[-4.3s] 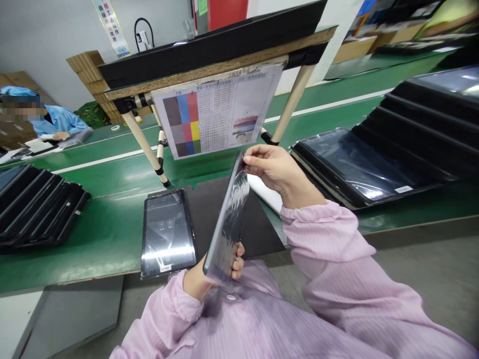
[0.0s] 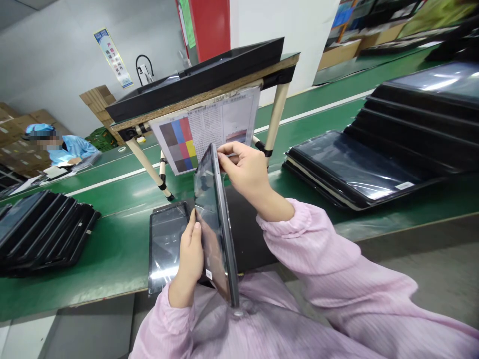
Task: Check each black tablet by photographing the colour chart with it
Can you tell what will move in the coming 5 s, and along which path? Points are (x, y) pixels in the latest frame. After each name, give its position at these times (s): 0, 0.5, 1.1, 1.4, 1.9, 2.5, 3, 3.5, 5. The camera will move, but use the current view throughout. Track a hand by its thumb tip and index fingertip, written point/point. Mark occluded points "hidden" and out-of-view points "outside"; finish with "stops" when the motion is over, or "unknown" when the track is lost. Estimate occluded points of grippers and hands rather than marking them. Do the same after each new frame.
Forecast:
black tablet: (215, 224) (218, 210) (201, 178) (202, 178) (204, 181) (207, 186) (206, 186) (211, 214) (235, 223)
left hand: (197, 220)/(196, 209) (190, 217)/(179, 202) (189, 217)/(165, 195) (214, 231)/(165, 202) (222, 237)/(167, 210) (225, 247)/(166, 221) (231, 251)/(166, 221) (173, 238)/(170, 220) (164, 247)/(166, 238)
right hand: (216, 154)/(216, 157) (215, 155)/(225, 153) (243, 154)/(219, 167) (245, 158)/(223, 165) (249, 165)/(229, 171) (263, 169)/(232, 167) (264, 168)/(230, 169) (276, 203)/(249, 152) (251, 218)/(238, 210)

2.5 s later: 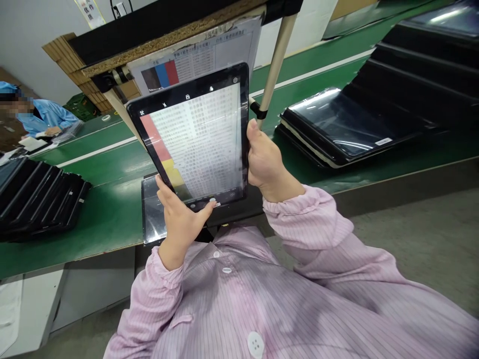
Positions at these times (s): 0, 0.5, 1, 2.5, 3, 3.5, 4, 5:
black tablet: (196, 140) (195, 140) (199, 164) (224, 182) (224, 182) (224, 182) (227, 183) (190, 194)
black tablet: (153, 211) (153, 211) (153, 211) (153, 211) (153, 211) (153, 211) (168, 201) (130, 248)
black foam tray: (221, 214) (221, 214) (221, 214) (221, 214) (221, 214) (221, 214) (196, 193) (157, 222)
left hand: (214, 199)/(155, 175) (219, 202)/(155, 175) (163, 191)/(160, 177) (157, 206)/(159, 199) (169, 208)/(170, 201) (161, 209)/(157, 199) (152, 209)/(143, 199) (111, 273)/(114, 261)
right hand: (254, 113)/(223, 118) (255, 112)/(220, 119) (262, 133)/(240, 86) (239, 174)/(228, 170) (249, 174)/(239, 177) (257, 175)/(251, 169) (245, 177)/(244, 166) (200, 186)/(202, 168)

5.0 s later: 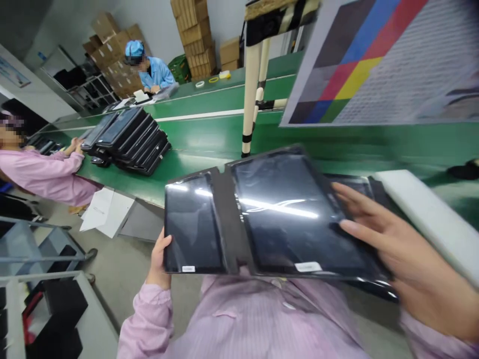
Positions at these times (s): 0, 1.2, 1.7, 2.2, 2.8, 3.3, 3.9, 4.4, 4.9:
black tablet: (299, 214) (187, 157) (188, 154) (191, 156) (195, 157) stops
black tablet: (193, 223) (184, 205) (183, 207) (180, 203) (176, 197) stops
black foam tray: (231, 217) (190, 179) (187, 178) stops
white foam strip: (438, 219) (438, 219) (438, 219) (438, 219) (438, 219) (438, 219) (438, 219) (438, 219) outside
left hand: (173, 235)/(174, 223) (172, 166)/(163, 163) (169, 149)/(164, 148) unknown

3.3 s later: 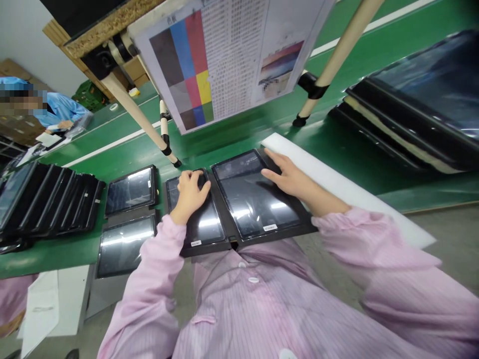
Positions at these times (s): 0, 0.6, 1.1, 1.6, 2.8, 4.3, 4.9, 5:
black tablet: (198, 214) (198, 214) (198, 214) (198, 214) (198, 214) (198, 214) (190, 208) (187, 206)
white foam strip: (346, 189) (346, 189) (346, 189) (329, 184) (296, 189) (365, 166) (351, 183) (351, 183)
left hand: (206, 185)/(203, 176) (188, 254)/(197, 244) (189, 226)/(194, 216) (183, 232)/(164, 209) (195, 255)/(195, 240) (213, 247)/(213, 236) (190, 243)/(159, 215) (184, 242)/(153, 216)
right hand: (261, 172)/(260, 157) (277, 228)/(270, 226) (266, 209)/(258, 205) (322, 192)/(320, 173) (290, 194)/(272, 189) (369, 201)/(375, 173) (285, 210)/(291, 178) (283, 213)/(291, 177)

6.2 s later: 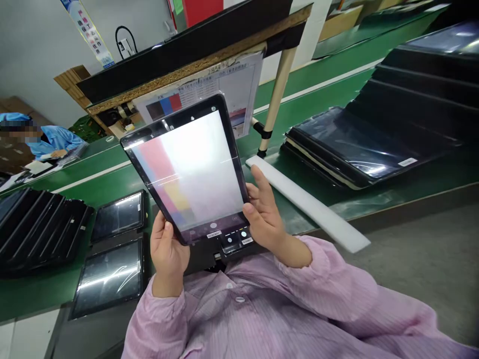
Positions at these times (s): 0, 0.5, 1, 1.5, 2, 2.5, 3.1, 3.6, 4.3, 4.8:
black tablet: (189, 170) (195, 173) (198, 173) (206, 179) (210, 182) (214, 199) (206, 236) (176, 237) (168, 252) (168, 252)
black tablet: (234, 237) (234, 237) (234, 237) (234, 237) (234, 237) (234, 237) (234, 237) (234, 237) (236, 213) (212, 193)
left hand: (169, 220)/(164, 207) (215, 229)/(162, 206) (221, 227)/(166, 208) (226, 232)/(167, 212) (226, 231)/(166, 213) (187, 241)/(167, 212) (166, 246)/(157, 224) (151, 243)/(150, 233) (214, 228)/(203, 218) (208, 238)/(170, 213)
right hand: (244, 200)/(241, 166) (245, 186)/(223, 181) (248, 187)/(228, 188) (260, 194)/(238, 190) (263, 195)/(240, 195) (265, 195)/(234, 188) (228, 198)/(216, 151) (256, 194)/(252, 191) (247, 193)/(242, 192) (264, 185)/(236, 179)

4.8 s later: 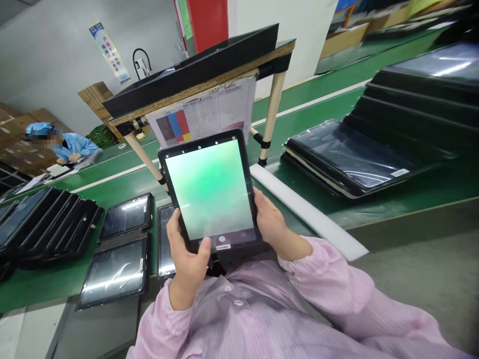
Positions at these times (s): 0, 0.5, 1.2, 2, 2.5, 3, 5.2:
black tablet: (166, 241) (166, 241) (166, 241) (166, 241) (166, 241) (166, 241) (153, 271)
black tablet: (210, 194) (205, 189) (204, 189) (209, 200) (227, 204) (232, 214) (224, 232)
black foam tray: (219, 261) (219, 261) (219, 261) (219, 261) (219, 261) (219, 261) (189, 253)
left hand: (205, 234)/(172, 211) (223, 238)/(162, 225) (221, 235)/(169, 226) (173, 227)/(166, 208) (194, 225)/(185, 210) (210, 231)/(204, 216) (157, 287)/(170, 285)
right hand: (255, 188)/(233, 183) (256, 185)/(228, 183) (255, 187)/(228, 185) (263, 189)/(235, 169) (262, 177)/(247, 153) (247, 190)/(237, 183) unknown

